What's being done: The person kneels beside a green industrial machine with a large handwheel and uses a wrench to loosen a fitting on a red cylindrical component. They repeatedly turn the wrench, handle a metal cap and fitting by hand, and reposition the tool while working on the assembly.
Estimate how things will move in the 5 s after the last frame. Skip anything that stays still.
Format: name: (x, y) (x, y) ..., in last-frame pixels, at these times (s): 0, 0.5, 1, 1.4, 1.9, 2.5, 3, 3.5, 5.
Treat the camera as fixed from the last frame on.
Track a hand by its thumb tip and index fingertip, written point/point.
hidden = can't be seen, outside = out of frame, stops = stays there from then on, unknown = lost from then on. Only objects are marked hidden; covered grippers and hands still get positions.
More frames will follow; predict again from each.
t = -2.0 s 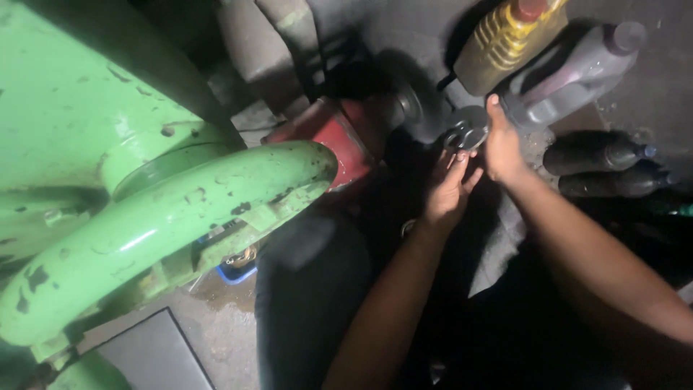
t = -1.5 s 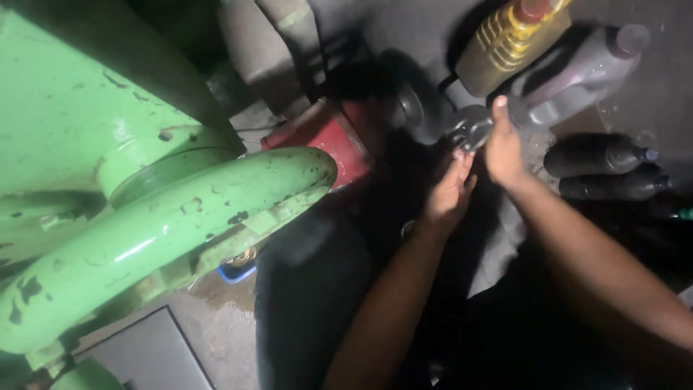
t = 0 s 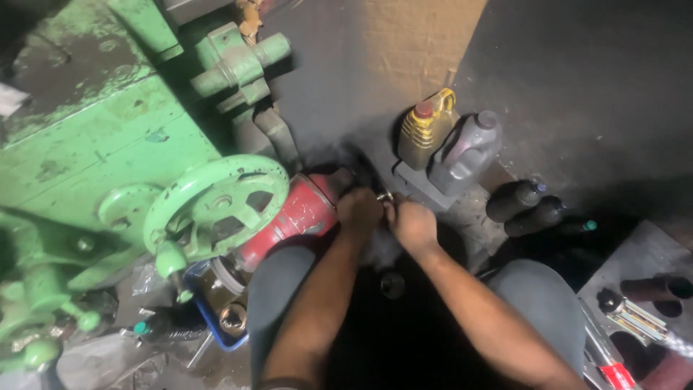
left hand: (376, 200)/(368, 201) (386, 204)/(374, 205) (386, 202)/(376, 205) (388, 200)/(378, 206) (388, 200)/(377, 203) (390, 198)/(382, 201) (391, 198)/(381, 202) (390, 200)/(381, 204) (386, 194)/(380, 202)
right hand: (387, 204)/(393, 201) (390, 204)/(399, 202) (393, 208)/(401, 202) (387, 195)/(396, 192) (394, 202)/(403, 197) (394, 199)/(400, 192) (392, 199)/(399, 194) (391, 199)/(402, 200) (383, 185)/(398, 188)

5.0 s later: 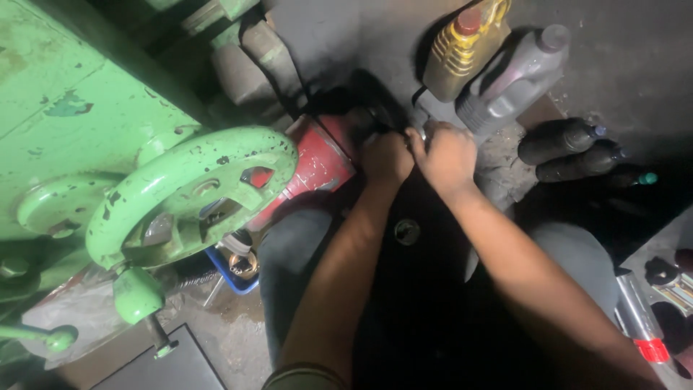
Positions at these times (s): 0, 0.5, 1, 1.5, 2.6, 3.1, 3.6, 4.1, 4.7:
right hand: (411, 132)/(429, 135) (419, 149)/(433, 132) (427, 152)/(435, 137) (426, 149)/(437, 137) (423, 145)/(434, 148) (425, 147)/(433, 134) (425, 141)/(435, 123) (428, 145)/(440, 127) (421, 139)/(436, 141)

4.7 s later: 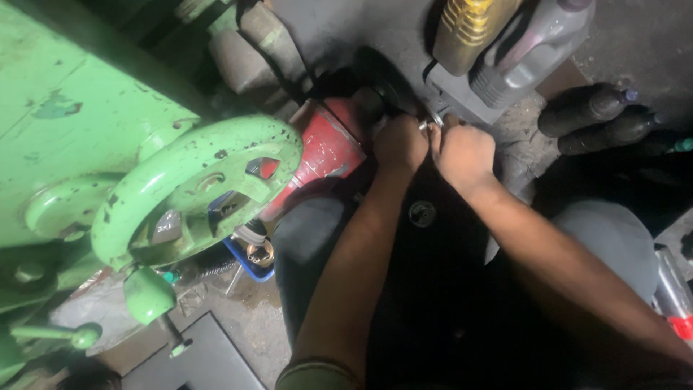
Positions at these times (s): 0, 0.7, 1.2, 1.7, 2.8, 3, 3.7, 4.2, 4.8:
metal shaft with round flange: (431, 122) (428, 121) (444, 113) (428, 128) (436, 96) (427, 109) (426, 129) (429, 126) (428, 113)
left hand: (428, 128)/(419, 134) (418, 130)/(410, 133) (437, 121)/(427, 132) (410, 137)/(399, 136) (417, 99)/(416, 109) (405, 106)/(412, 118) (403, 132)/(394, 133) (401, 128)/(395, 126) (407, 118)/(396, 117)
right hand: (431, 127)/(448, 128) (419, 115)/(439, 122) (454, 121)/(453, 134) (427, 140)/(432, 142) (446, 108)/(446, 110) (430, 131)/(426, 123) (427, 140)/(432, 144) (429, 136)/(441, 135) (428, 126)/(424, 110)

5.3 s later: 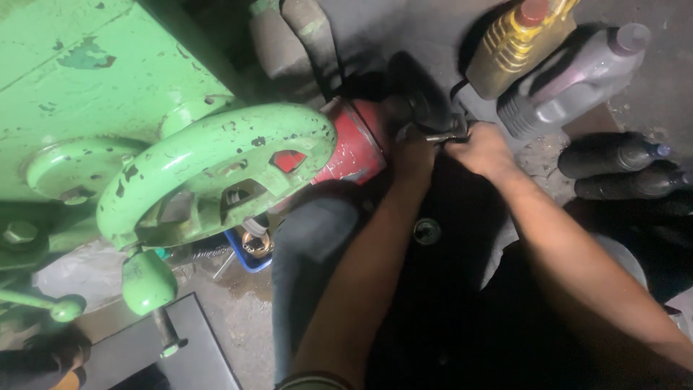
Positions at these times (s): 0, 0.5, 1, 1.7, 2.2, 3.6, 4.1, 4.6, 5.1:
metal shaft with round flange: (450, 134) (456, 124) (459, 121) (446, 138) (448, 127) (448, 125) (453, 117) (447, 134) (463, 123)
left hand: (433, 142)/(416, 134) (452, 144)/(439, 156) (443, 135)/(435, 136) (428, 148)/(414, 142) (423, 127)/(421, 140) (417, 124)/(412, 122) (441, 128)/(434, 131) (425, 134)/(418, 131) (449, 124)/(442, 137)
right hand: (450, 148)/(460, 144) (461, 139)/(467, 144) (462, 137)/(469, 139) (448, 153)/(453, 157) (446, 149)/(451, 145) (447, 147)/(453, 141) (465, 138)/(467, 139) (449, 148)/(453, 155) (459, 142)/(464, 146)

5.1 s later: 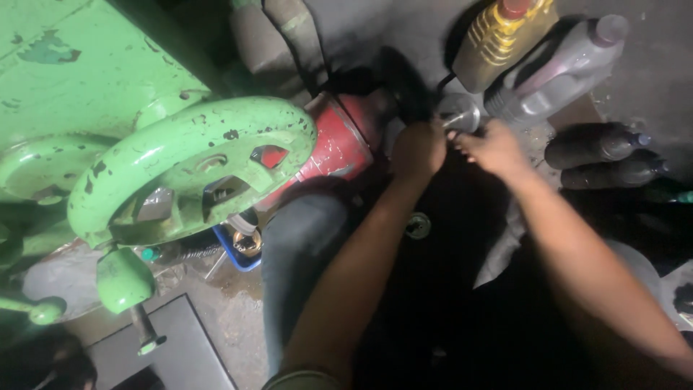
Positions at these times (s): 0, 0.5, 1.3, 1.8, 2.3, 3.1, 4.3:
metal shaft with round flange: (456, 117) (454, 124) (448, 129) (451, 118) (444, 139) (448, 134) (439, 122)
left hand: (442, 119)/(436, 132) (437, 133)/(430, 120) (421, 132)/(413, 129) (436, 116)/(431, 125) (420, 141)/(412, 139) (422, 136)/(416, 136) (416, 127)/(409, 127)
right hand: (452, 137)/(457, 141) (453, 143)/(463, 145) (445, 147)/(444, 141) (455, 137)/(450, 136) (447, 154)/(453, 151) (449, 144)/(455, 146) (442, 137)/(458, 133)

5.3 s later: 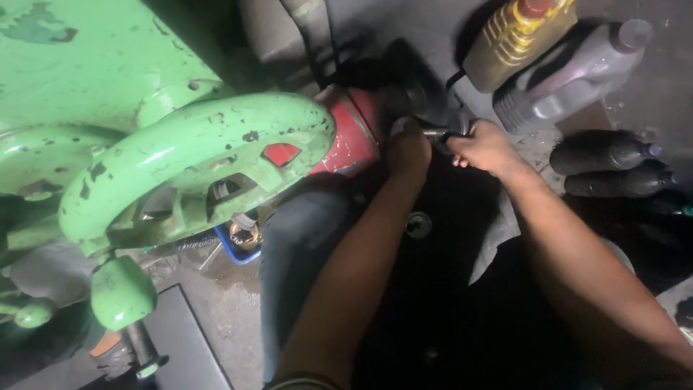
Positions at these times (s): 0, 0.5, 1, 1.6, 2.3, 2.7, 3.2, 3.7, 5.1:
metal shaft with round flange: (445, 132) (443, 136) (460, 107) (448, 133) (451, 117) (461, 103) (453, 132) (461, 127) (453, 134)
left hand: (416, 131)/(411, 132) (420, 137)/(411, 131) (441, 105)/(436, 120) (418, 133)/(410, 133) (432, 123)/(419, 110) (436, 103)/(435, 116) (422, 128)/(416, 128) (448, 138)/(448, 139) (417, 118)/(420, 132)
right hand: (451, 142)/(456, 155) (447, 146)/(452, 157) (464, 122)/(463, 108) (446, 146)/(451, 153) (450, 136)/(448, 136) (466, 127)/(468, 132) (451, 148)/(451, 148) (471, 139)/(471, 144) (452, 149)/(451, 150)

